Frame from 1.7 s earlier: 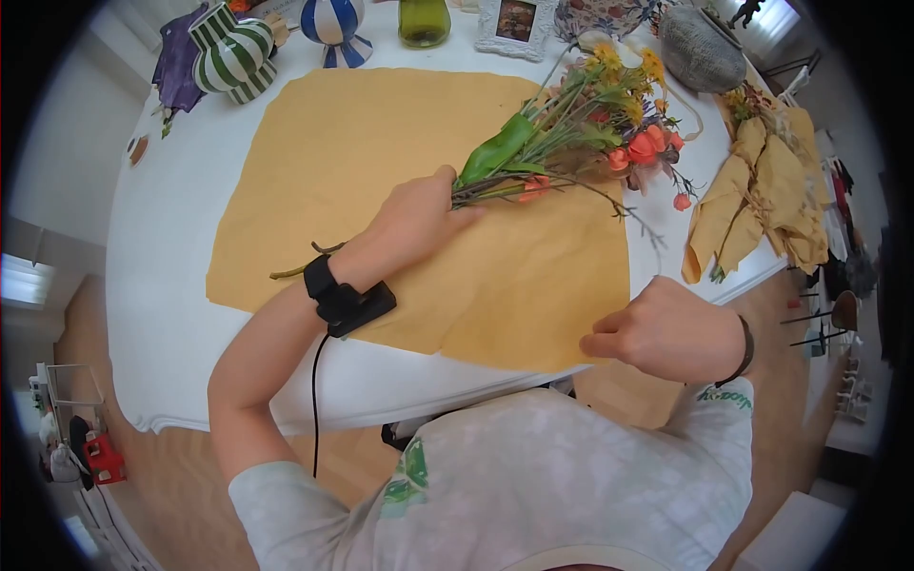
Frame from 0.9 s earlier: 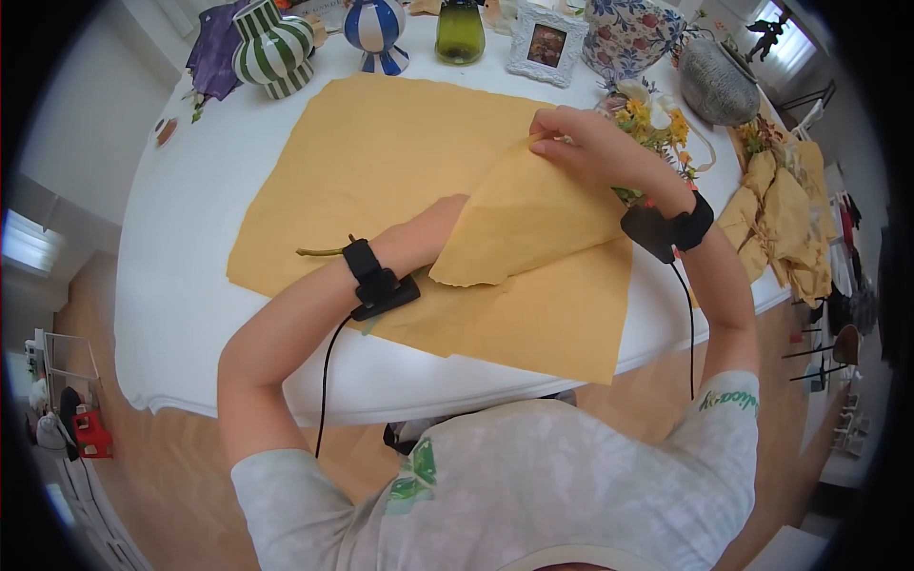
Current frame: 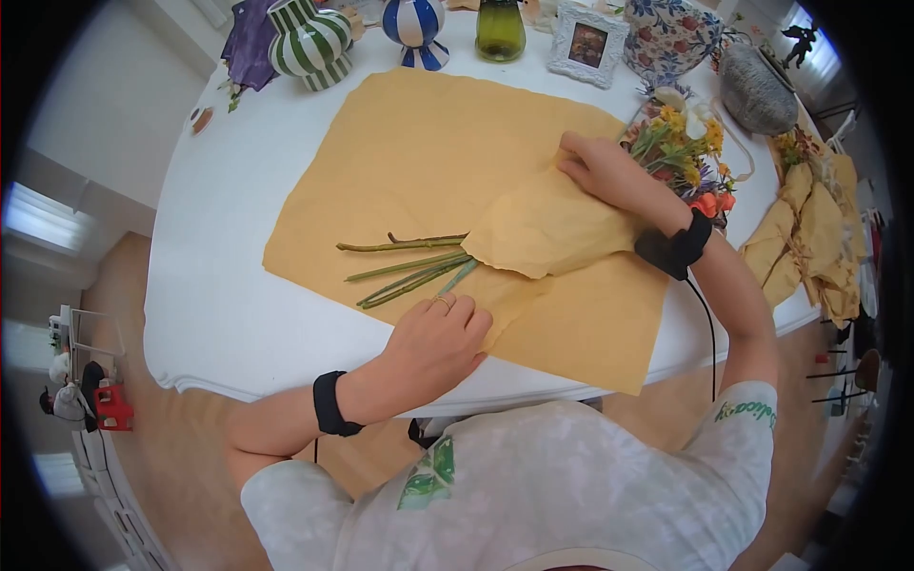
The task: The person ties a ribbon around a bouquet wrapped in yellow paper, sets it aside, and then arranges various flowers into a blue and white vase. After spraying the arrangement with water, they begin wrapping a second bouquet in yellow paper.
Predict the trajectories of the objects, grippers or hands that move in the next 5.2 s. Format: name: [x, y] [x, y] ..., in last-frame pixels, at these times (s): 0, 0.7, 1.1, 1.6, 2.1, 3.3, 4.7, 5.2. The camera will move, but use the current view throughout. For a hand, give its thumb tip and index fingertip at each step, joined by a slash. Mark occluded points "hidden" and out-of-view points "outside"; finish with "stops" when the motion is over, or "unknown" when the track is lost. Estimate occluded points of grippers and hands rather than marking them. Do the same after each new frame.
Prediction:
bouquet of orange and yellow flowers: [657, 164] [656, 163] [656, 169] [671, 171] [668, 171] [678, 142] [678, 152] [683, 158]
yellow wrapping paper sheet: [493, 221] [495, 221] [496, 223] [527, 213] [516, 211] [504, 199] [516, 171] [492, 240]
left hand: [473, 354]/[473, 330] [466, 253]/[450, 253] [464, 248]/[450, 250] [517, 284]/[513, 226] [525, 262]/[512, 226] [531, 237]/[523, 225] [453, 166]/[472, 114] [536, 410]/[529, 395]
right hand: [564, 164]/[569, 156] [563, 177]/[571, 172] [560, 245]/[568, 204] [550, 254]/[551, 220] [547, 258]/[545, 215] [574, 190]/[555, 179] [562, 180]/[550, 174] [557, 244]/[538, 233]

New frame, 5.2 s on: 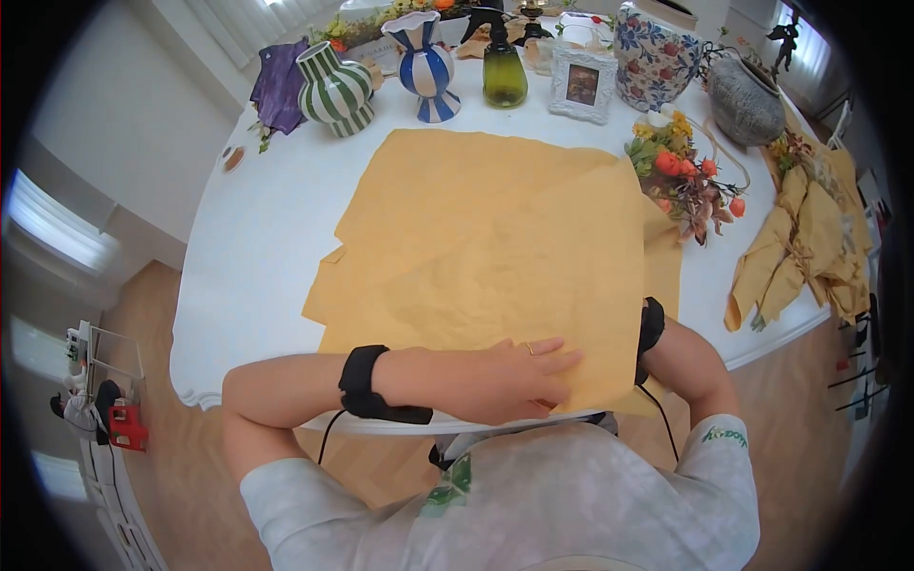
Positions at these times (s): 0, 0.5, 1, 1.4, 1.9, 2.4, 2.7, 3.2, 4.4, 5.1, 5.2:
bouquet of orange and yellow flowers: [668, 178] [671, 176] [670, 171] [665, 162] [684, 142] [683, 86] [678, 46] outside [743, 20] [786, 79] [791, 82]
yellow wrapping paper sheet: [500, 264] [517, 259] [533, 260] [539, 261] [559, 252] [524, 166] [520, 161] [556, 179] [602, 176] [657, 119] [662, 117]
left hand: [542, 410]/[536, 397] [519, 182]/[513, 198] [551, 190]/[545, 216] [565, 248]/[557, 209] [569, 243]/[570, 217] [521, 96]/[521, 69] [538, 109]/[543, 89] [595, 157]/[602, 122] [561, 127]/[560, 145] [616, 172]/[581, 93] [608, 170]/[579, 88]
right hand: [559, 266]/[542, 259] [558, 266]/[539, 258] [551, 259]/[533, 252] [557, 258]/[537, 250] [582, 237]/[557, 228] [635, 209]/[622, 189] [602, 175]/[598, 175] [581, 113]/[546, 103] [680, 120]/[671, 90] [672, 109]/[676, 89] [671, 112]/[674, 90]

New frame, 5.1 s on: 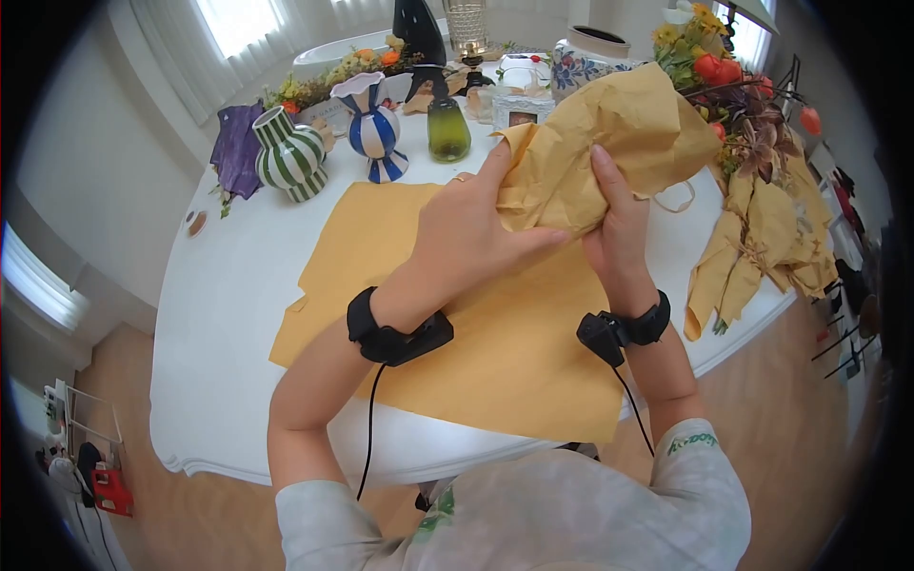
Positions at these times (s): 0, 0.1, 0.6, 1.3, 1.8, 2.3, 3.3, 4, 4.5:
bouquet of orange and yellow flowers: [710, 97] [716, 98] [673, 165] [627, 223] [610, 139] [584, 137] [612, 143] [635, 158] [598, 205]
yellow wrapping paper sheet: [586, 164] [591, 161] [570, 212] [528, 253] [511, 198] [485, 203] [507, 234] [542, 231] [505, 268]
tan ribbon: [677, 200] [677, 200] hidden hidden hidden [675, 191] hidden hidden [543, 305]
left hand: [550, 222]/[513, 150] [543, 221]/[511, 146] [527, 277]/[510, 185] [506, 294]/[493, 233] [493, 233]/[477, 193] [477, 239]/[453, 215] [502, 261]/[506, 234] [525, 265]/[525, 236] [497, 285]/[493, 256]
right hand: [599, 152]/[604, 130] [598, 156]/[601, 131] [545, 227]/[532, 199] [509, 285]/[504, 250] [556, 281]/[546, 240] [673, 207]/[673, 205] [504, 235]/[495, 238] [498, 286]/[499, 296] [562, 325]/[573, 327]

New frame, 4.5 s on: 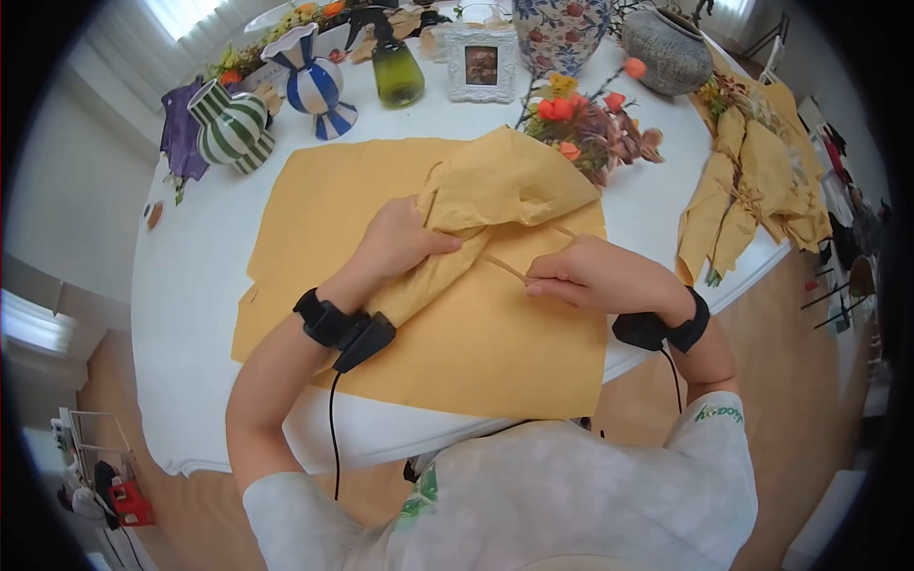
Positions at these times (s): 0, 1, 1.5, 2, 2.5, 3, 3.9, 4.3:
bouquet of orange and yellow flowers: [571, 143] [604, 170] [600, 172] [595, 181] [598, 185] [594, 180] [630, 173] [630, 144]
yellow wrapping paper sheet: [464, 221] [477, 253] [469, 259] [465, 270] [470, 263] [471, 260] [483, 270] [489, 268]
tan ribbon: [507, 267] [436, 225] [431, 233] [408, 219] [432, 240] [432, 253] [459, 250] [465, 250]
left hand: [455, 242]/[450, 208] [449, 228]/[455, 238] [433, 208]/[453, 214] [437, 210]/[461, 229] [432, 234]/[440, 226] [436, 220]/[455, 235] [466, 225]/[485, 252] [474, 230]/[496, 252]
right hand: [532, 288]/[547, 289] [407, 116]/[387, 115] [481, 212]/[470, 203] [434, 234]/[419, 227] [411, 163]/[396, 161] [432, 354]/[418, 350] [495, 268]/[482, 260] [486, 249]/[470, 231]

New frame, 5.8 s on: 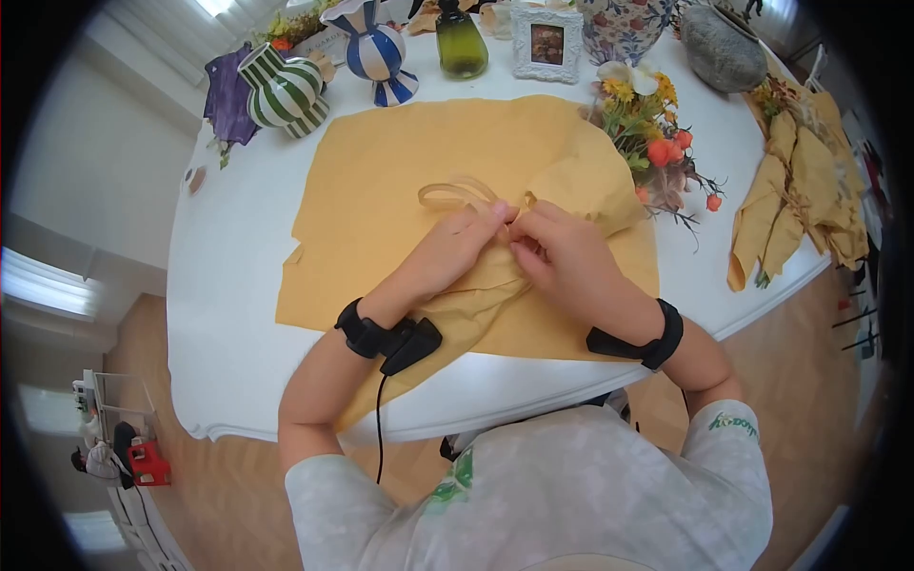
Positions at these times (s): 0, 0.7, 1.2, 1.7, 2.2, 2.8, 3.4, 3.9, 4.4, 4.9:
tan ribbon: [500, 214] [528, 266] [526, 264] [526, 263] [537, 263] [532, 268] [537, 265] [521, 222] [515, 217] [524, 217]
left hand: [501, 206]/[515, 234] [492, 214]/[498, 209] [492, 217]/[497, 214] [493, 220]/[500, 215] [493, 221]/[498, 219] [448, 171]/[446, 165] [417, 164]/[409, 160] [517, 181]/[498, 169] [512, 227]/[519, 212] [536, 231]/[529, 236]
right hand: [522, 253]/[522, 241] [603, 419]/[588, 416] [540, 277]/[545, 270] [540, 273]/[545, 272] [559, 278]/[556, 273] [602, 311]/[585, 306] [622, 336]/[616, 335] [540, 246]/[532, 235] [515, 198]/[506, 200] [506, 166]/[504, 163]

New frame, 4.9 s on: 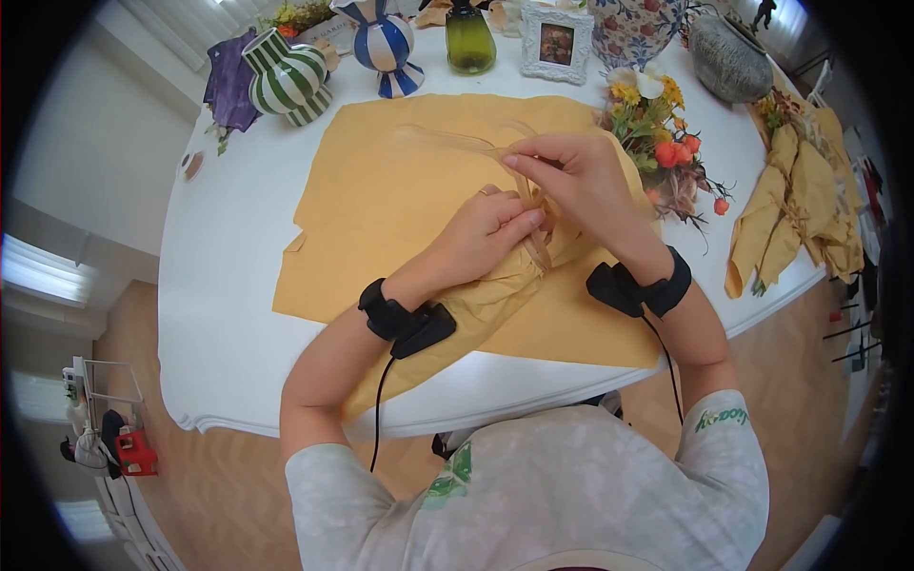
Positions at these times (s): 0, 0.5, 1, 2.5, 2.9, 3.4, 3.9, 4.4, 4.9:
tan ribbon: [531, 214] [538, 252] [537, 250] [528, 244] [536, 244] [531, 237] [529, 237] [536, 242] [553, 253]
left hand: [542, 229]/[534, 233] [525, 225]/[532, 229] [530, 239]/[537, 236] [487, 223]/[477, 232] [519, 229]/[529, 225] [493, 225]/[500, 215] [514, 235]/[511, 231] [523, 242]/[526, 230] [532, 244]/[537, 244]
right hand: [517, 162]/[515, 159] [560, 302]/[525, 271] [555, 239]/[545, 229] [561, 276]/[573, 272] [555, 264]/[550, 263] [562, 258]/[546, 238] [535, 250]/[535, 238] [539, 244]/[533, 234] [575, 254]/[578, 249]

